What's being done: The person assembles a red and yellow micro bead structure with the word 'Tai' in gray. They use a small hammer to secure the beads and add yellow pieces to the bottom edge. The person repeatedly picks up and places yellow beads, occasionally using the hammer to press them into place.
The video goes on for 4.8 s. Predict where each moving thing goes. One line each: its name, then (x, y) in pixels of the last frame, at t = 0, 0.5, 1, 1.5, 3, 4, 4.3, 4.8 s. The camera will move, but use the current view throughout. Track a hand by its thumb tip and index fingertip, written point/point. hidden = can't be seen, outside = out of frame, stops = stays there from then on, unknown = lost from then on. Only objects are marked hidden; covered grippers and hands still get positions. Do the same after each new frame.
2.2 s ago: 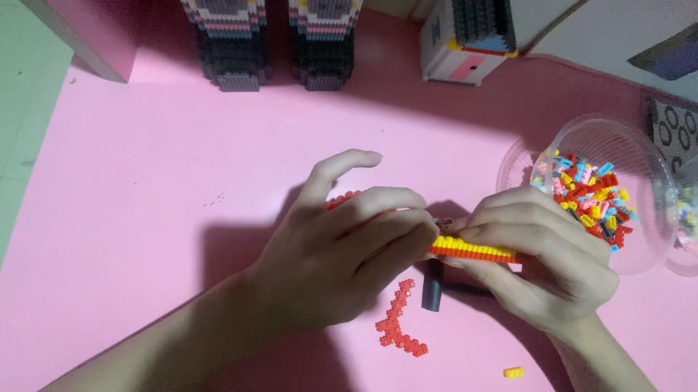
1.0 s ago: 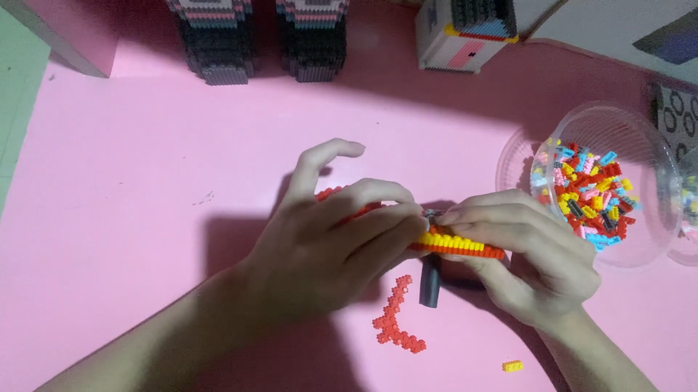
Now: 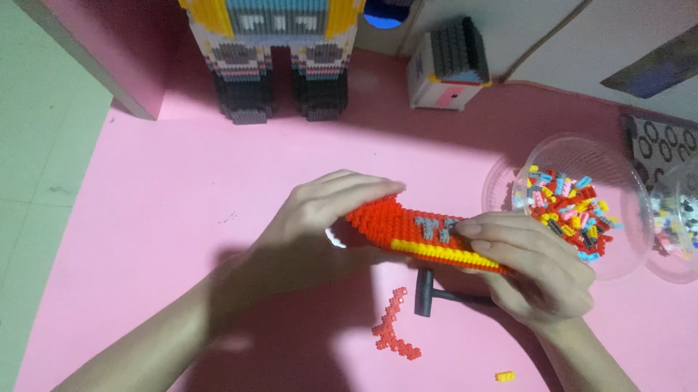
red bead plate with gray 'Tai' lettering: (420, 231) (393, 204) (395, 204) (394, 205) (382, 211) stops
small yellow brick: (505, 377) (505, 377) (505, 377) (514, 381) (384, 236) stops
left hand: (402, 261)/(400, 191) (363, 219)/(375, 190) (371, 249)/(379, 148) (360, 255)/(375, 138) (366, 249)/(369, 173) stops
right hand: (478, 262)/(475, 245) (433, 243)/(438, 222) (500, 336)/(493, 307) (514, 379)/(512, 377) (388, 241)/(394, 229) (385, 243)/(392, 229) (387, 234)/(386, 227) (379, 236)/(386, 236)

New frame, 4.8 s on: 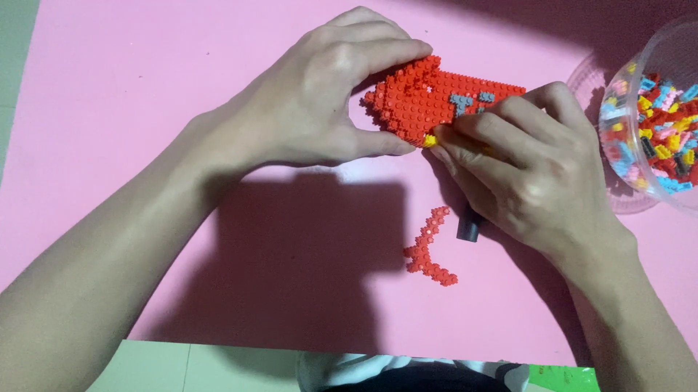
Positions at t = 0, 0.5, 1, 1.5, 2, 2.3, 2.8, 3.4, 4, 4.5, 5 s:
red bead plate with gray 'Tai' lettering: (436, 105) (431, 106) (449, 106) (455, 118) (446, 122) (447, 122) (454, 118) (473, 114) (456, 125) (467, 121) (511, 152)
small yellow brick: (431, 140) (428, 142) (460, 146) (501, 150) (451, 157) (452, 157) (522, 167) (483, 251) (483, 214) (538, 272) (530, 283)
left hand: (416, 155)/(429, 55) (413, 153)/(424, 61) (404, 156)/(427, 53) (424, 172)/(439, 76) (427, 159)/(442, 83) (431, 167)/(444, 86) (427, 159)/(444, 77) (459, 169)/(465, 71) (436, 185)/(445, 80) (438, 172)/(441, 78) (460, 165)/(472, 114)
right hand: (430, 139)/(439, 141) (426, 152)/(432, 136) outside (524, 160)/(517, 139) (455, 160)/(458, 152) (456, 160)/(464, 159) (524, 177)/(517, 165) (485, 247)/(471, 213) (491, 212)/(487, 218) (542, 270)/(520, 274) (563, 253)/outside

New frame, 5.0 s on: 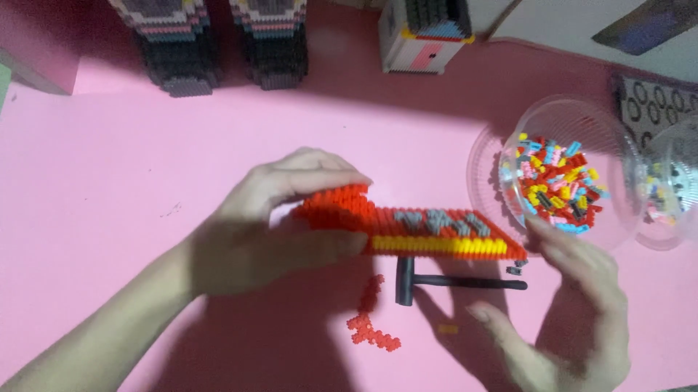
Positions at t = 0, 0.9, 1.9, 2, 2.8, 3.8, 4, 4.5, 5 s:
red bead plate with gray 'Tai' lettering: (404, 226) (446, 272) (450, 254) (450, 252) (453, 251) (415, 204) (408, 199) stops
small yellow brick: (448, 329) (448, 329) (448, 329) (448, 329) (448, 329) (448, 329) (448, 329) (448, 329) (496, 356)
left hand: (360, 244)/(371, 197) (418, 289)/(411, 292) (403, 268)/(416, 225) (405, 269)/(416, 228) (410, 265)/(420, 215) (372, 270)/(378, 181) (445, 370)/(439, 360) outside/(511, 363) (481, 376)/(518, 353)
right hand: (464, 304)/(544, 246) (494, 312)/(495, 283) (515, 298)/(546, 269) (518, 294)/(545, 267) (530, 287)/(548, 265) (617, 200)/(613, 183) (586, 191)/(580, 191) (605, 188)/(616, 189) (527, 372)/(523, 347)

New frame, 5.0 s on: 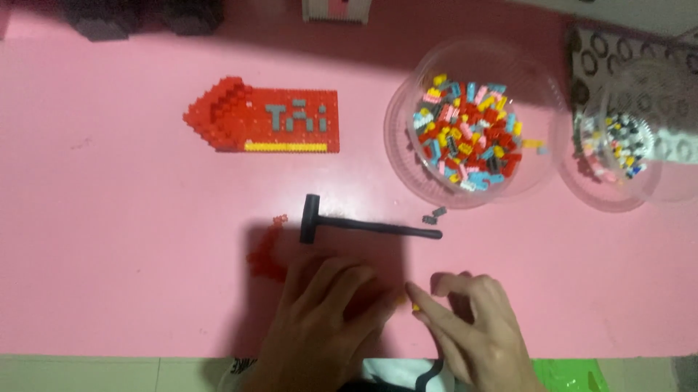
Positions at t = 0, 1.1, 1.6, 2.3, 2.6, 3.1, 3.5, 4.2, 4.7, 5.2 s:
small yellow brick: (399, 301) (394, 298) (395, 300) (397, 302) (389, 299) (388, 294) (384, 293) (378, 298) (386, 294) (400, 297)
small yellow brick: (416, 307) (404, 300) (397, 299) (410, 302) (402, 303) (399, 297) (398, 295) (392, 306) (397, 298) (408, 298)
small yellow brick: hidden hidden hidden hidden hidden hidden hidden hidden (491, 263) (434, 309)
left hand: (365, 308)/(398, 288) (372, 289)/(378, 291) (369, 289)/(374, 290) (373, 301)/(383, 295) (377, 300)/(372, 301) (369, 303)/(374, 298) (369, 303)/(369, 304) (372, 314)/(370, 302) (375, 303)/(372, 297) (375, 291)/(389, 288)
right hand: (420, 313)/(411, 286) (412, 308)/(407, 289) (409, 307)/(402, 289) (451, 285)/(455, 251) (461, 155)/(457, 141) (521, 121)/(520, 108) (493, 124)/(483, 114) (495, 115)/(502, 118) (505, 274)/(496, 260) (430, 314)/(434, 293)

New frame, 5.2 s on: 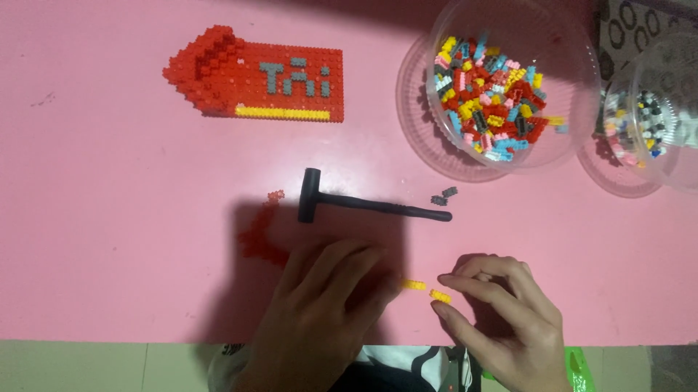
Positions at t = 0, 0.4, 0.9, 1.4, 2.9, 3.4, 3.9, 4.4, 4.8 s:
small yellow brick: (416, 285) (410, 282) (401, 280) (395, 280) (419, 278) (416, 277) (416, 278) (409, 280) (406, 280)
small yellow brick: (440, 296) (430, 287) (426, 285) (417, 287) (439, 278) (436, 279) (437, 278) (430, 279) (429, 280)
small yellow brick: hidden hidden hidden hidden (475, 282) (472, 281) (454, 276) (451, 275) (447, 278)
left hand: (379, 277)/(395, 274) (379, 278)/(385, 274) (367, 281)/(381, 272) (372, 279)/(380, 273) (370, 284)/(394, 270) (372, 286)/(391, 267) (376, 280)/(385, 279) (376, 276)/(382, 277) (363, 282)/(381, 280)
right hand: (435, 302)/(441, 279) (431, 292)/(431, 278) (431, 293)/(429, 277) (420, 295)/(425, 282) (475, 290)/(481, 279) (456, 299)/(470, 262) (458, 284)/(455, 268) (445, 289)/(447, 267) (452, 286)/(447, 270)

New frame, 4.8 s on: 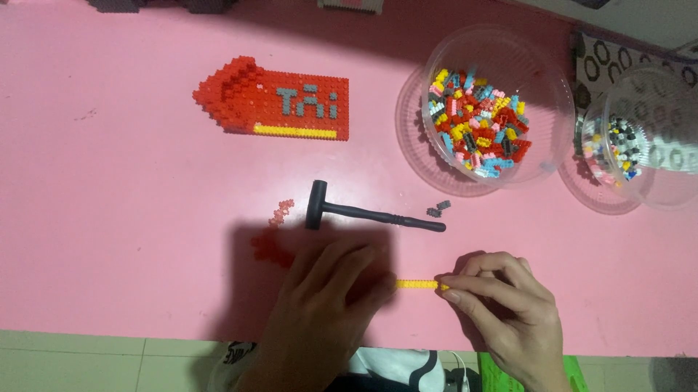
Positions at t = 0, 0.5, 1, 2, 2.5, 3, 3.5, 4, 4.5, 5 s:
small yellow brick: hidden hidden hidden (290, 137) (287, 129) (290, 128) stops
small yellow brick: (405, 284) (405, 283) (404, 285) (307, 138) (303, 129) (305, 129) stops
small yellow brick: (425, 284) (423, 284) (422, 285) (321, 139) (313, 129) stops
small yellow brick: (443, 286) (439, 286) (435, 288) (347, 138) (345, 129) (350, 135) (351, 134) stops
left hand: (365, 286)/(382, 284) (368, 281)/(385, 278) (362, 281)/(384, 279) (209, 59)/(191, 28) (262, 90)/(260, 53) (269, 104)/(265, 66) (269, 101)/(266, 68) (266, 96)/(265, 69) (267, 98)/(266, 55) (267, 98)/(262, 58)
right hand: (447, 294)/(442, 279) (444, 292)/(440, 280) (443, 297)/(437, 282) (315, 150)/(328, 138) (316, 134)/(318, 124) (317, 136)/(320, 128) (316, 134)/(322, 128) (321, 127)/(326, 119) (319, 122)/(323, 114) (316, 130)/(323, 122)

